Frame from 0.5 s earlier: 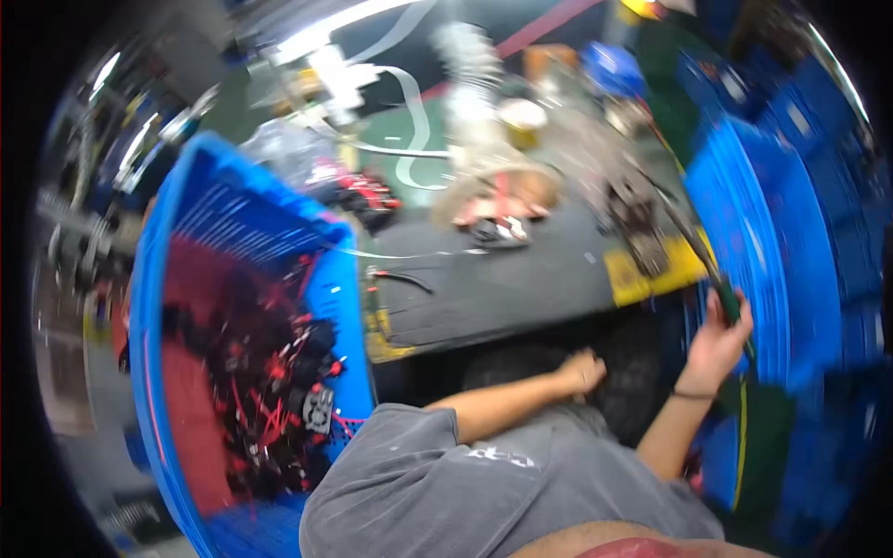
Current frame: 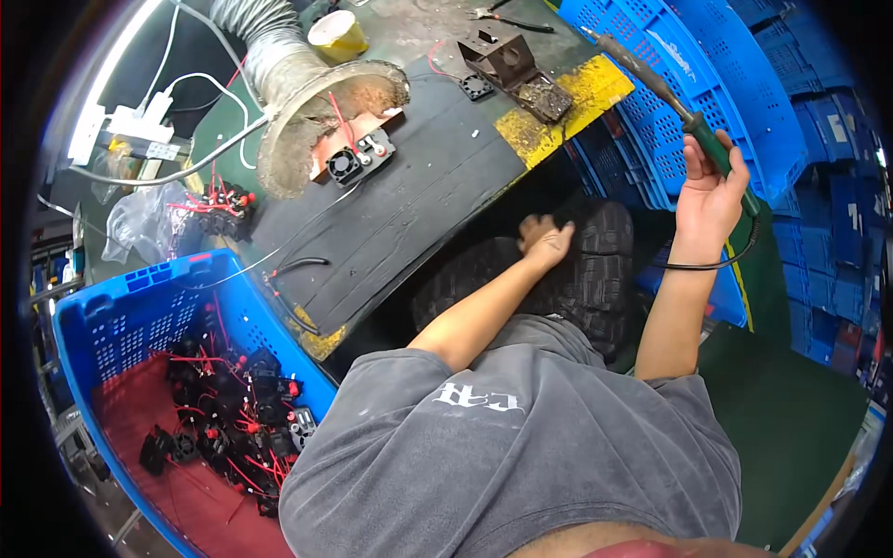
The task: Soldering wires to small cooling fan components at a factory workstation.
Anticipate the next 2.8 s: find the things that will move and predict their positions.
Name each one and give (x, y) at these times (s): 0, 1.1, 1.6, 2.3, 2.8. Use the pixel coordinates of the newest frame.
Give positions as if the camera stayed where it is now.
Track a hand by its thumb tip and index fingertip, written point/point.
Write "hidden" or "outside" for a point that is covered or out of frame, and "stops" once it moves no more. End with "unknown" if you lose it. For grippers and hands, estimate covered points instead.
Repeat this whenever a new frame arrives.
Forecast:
green-handled soldering iron: (679, 109) (635, 149) (622, 156) (621, 166) (615, 177)
left hand: (574, 227)/(553, 222) (599, 258)/(607, 262) (519, 243)/(522, 232) (454, 267)/(453, 259) (512, 252)/(512, 245)
right hand: (734, 151)/(714, 135) (688, 178)/(673, 168) (665, 175)/(651, 168) (662, 188)/(642, 174) (630, 212)/(628, 193)

